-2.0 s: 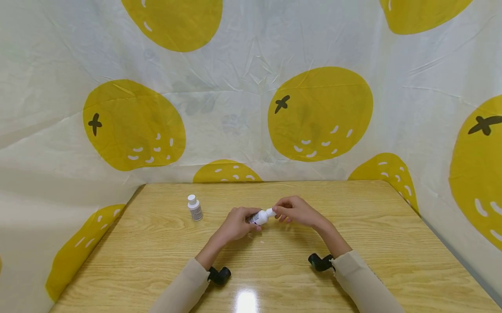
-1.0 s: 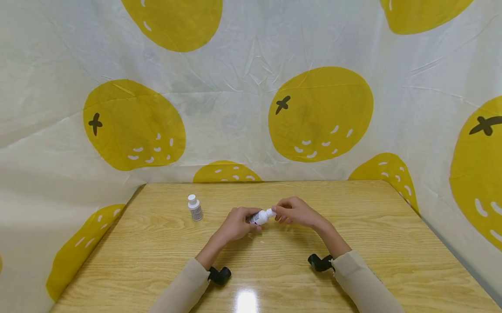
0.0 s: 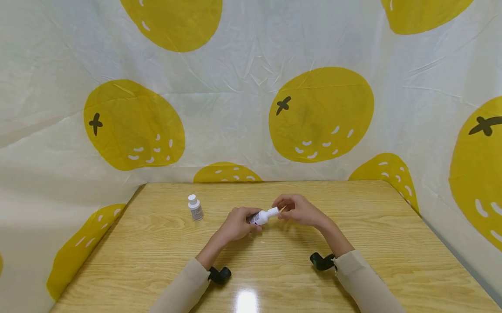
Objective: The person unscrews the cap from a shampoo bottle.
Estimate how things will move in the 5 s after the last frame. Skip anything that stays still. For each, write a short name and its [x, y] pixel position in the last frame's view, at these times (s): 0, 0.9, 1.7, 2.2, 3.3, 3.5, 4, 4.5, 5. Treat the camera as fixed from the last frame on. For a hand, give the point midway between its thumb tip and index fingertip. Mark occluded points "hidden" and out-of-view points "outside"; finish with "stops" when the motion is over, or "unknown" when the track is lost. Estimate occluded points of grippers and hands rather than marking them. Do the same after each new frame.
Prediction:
small white shampoo bottle: [259, 218] [256, 213] [256, 203] [258, 192] stops
small white bottle cap: [273, 212] [291, 201] [290, 202] [289, 203] [290, 204] [288, 205] [288, 201] [283, 192] [280, 189]
left hand: [269, 222] [266, 218] [265, 201] [266, 191] [267, 190] [264, 190] [249, 201] [228, 216] [203, 220]
right hand: [281, 214] [298, 202] [297, 203] [296, 205] [295, 205] [296, 205] [294, 201] [288, 192] [284, 188]

